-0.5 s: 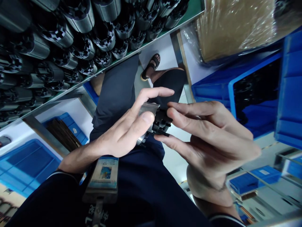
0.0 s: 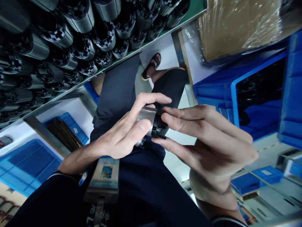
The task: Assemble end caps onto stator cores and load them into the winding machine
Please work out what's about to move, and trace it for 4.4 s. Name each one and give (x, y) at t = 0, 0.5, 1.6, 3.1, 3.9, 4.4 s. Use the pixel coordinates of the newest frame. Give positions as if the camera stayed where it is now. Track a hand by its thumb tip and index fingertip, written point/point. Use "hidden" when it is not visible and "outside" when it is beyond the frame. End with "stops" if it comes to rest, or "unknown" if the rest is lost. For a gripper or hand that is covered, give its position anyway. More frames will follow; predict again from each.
steel stator core: hidden (149, 119) (136, 107) (144, 105) (139, 102) (129, 82)
steel stator core: hidden hidden (146, 137) (138, 135) (137, 138) (139, 115)
black pronged end cap: (160, 124) (164, 123) hidden hidden (128, 101) (116, 83)
black plastic end cap: hidden hidden hidden hidden (156, 109) (144, 83)
black plastic end cap: hidden hidden hidden hidden (162, 142) (163, 120)
right hand: (151, 142)/(169, 118) (155, 139)/(177, 128) (140, 149)/(147, 122) unknown

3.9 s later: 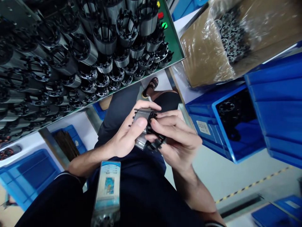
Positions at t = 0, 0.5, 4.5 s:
steel stator core: (142, 118) (136, 105) hidden
steel stator core: (141, 141) (142, 127) hidden
black pronged end cap: (135, 117) (128, 105) hidden
black plastic end cap: (152, 122) (145, 106) hidden
black plastic end cap: (157, 143) (158, 131) hidden
left hand: (146, 115)/(157, 111) (149, 97)/(147, 99) unknown
right hand: (146, 135)/(153, 121) (157, 126)/(160, 126) outside

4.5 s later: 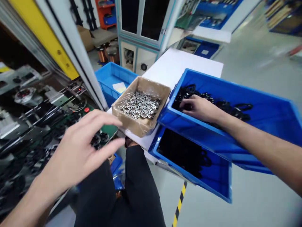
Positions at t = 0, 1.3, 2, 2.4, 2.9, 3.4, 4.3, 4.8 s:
steel stator core: hidden (141, 84) (82, 218) (81, 221) (82, 226) (83, 222) (80, 223) (73, 224)
steel stator core: hidden (139, 99) outside outside outside outside outside outside
black pronged end cap: hidden (210, 86) outside outside outside outside (81, 226) (79, 223)
left hand: (122, 142)/(122, 130) (140, 98)/(139, 91) (69, 209)/(96, 207) (72, 223)/(98, 200) (74, 224)/(99, 207) (74, 219)/(99, 200) (73, 222)/(95, 209) (70, 222)/(88, 207)
right hand: (184, 105)/(180, 108) (207, 83)/(203, 79) (93, 226)/outside (91, 222)/outside outside outside/(79, 226) outside/(79, 222) outside/(88, 211)

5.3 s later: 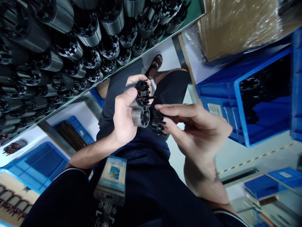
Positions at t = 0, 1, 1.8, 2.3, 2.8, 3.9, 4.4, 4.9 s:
steel stator core: (134, 93) (138, 98) (139, 100) (140, 98) (159, 99) (145, 106) (147, 105) (138, 105)
steel stator core: (141, 117) (139, 121) (141, 121) (142, 120) (165, 133) (142, 120) (143, 121) (135, 120)
black pronged end cap: (158, 120) (149, 121) (150, 122) (151, 120) (164, 123) hidden hidden hidden
left hand: (133, 81)/(147, 84) (130, 72)/(150, 89) (136, 84)/(150, 89) (138, 79)/(153, 88) (149, 81)/(159, 77) (150, 93)/(152, 102) (151, 93)/(154, 101) (140, 94)/(144, 100)
right hand: (156, 120)/(159, 113) (143, 134)/(152, 113) (143, 136)/(152, 115) (143, 132)/(154, 115) (156, 138)/(161, 117) (238, 112)/(241, 100) (238, 107)/(233, 100) (241, 106)/(270, 98)

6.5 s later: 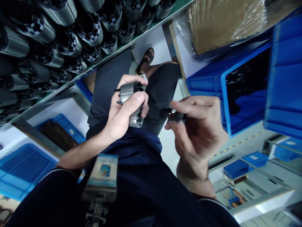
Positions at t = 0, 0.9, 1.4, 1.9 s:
steel stator core: (127, 93) (137, 104) (108, 137) outside
steel stator core: (136, 118) (137, 129) (119, 162) outside
black pronged end cap: (118, 94) (125, 99) hidden hidden
black plastic end cap: (139, 90) (146, 104) (118, 136) hidden
black plastic end cap: hidden (146, 129) (129, 160) hidden
left hand: (146, 84)/(147, 88) (139, 92)/(153, 95) (88, 130)/(124, 120) unknown

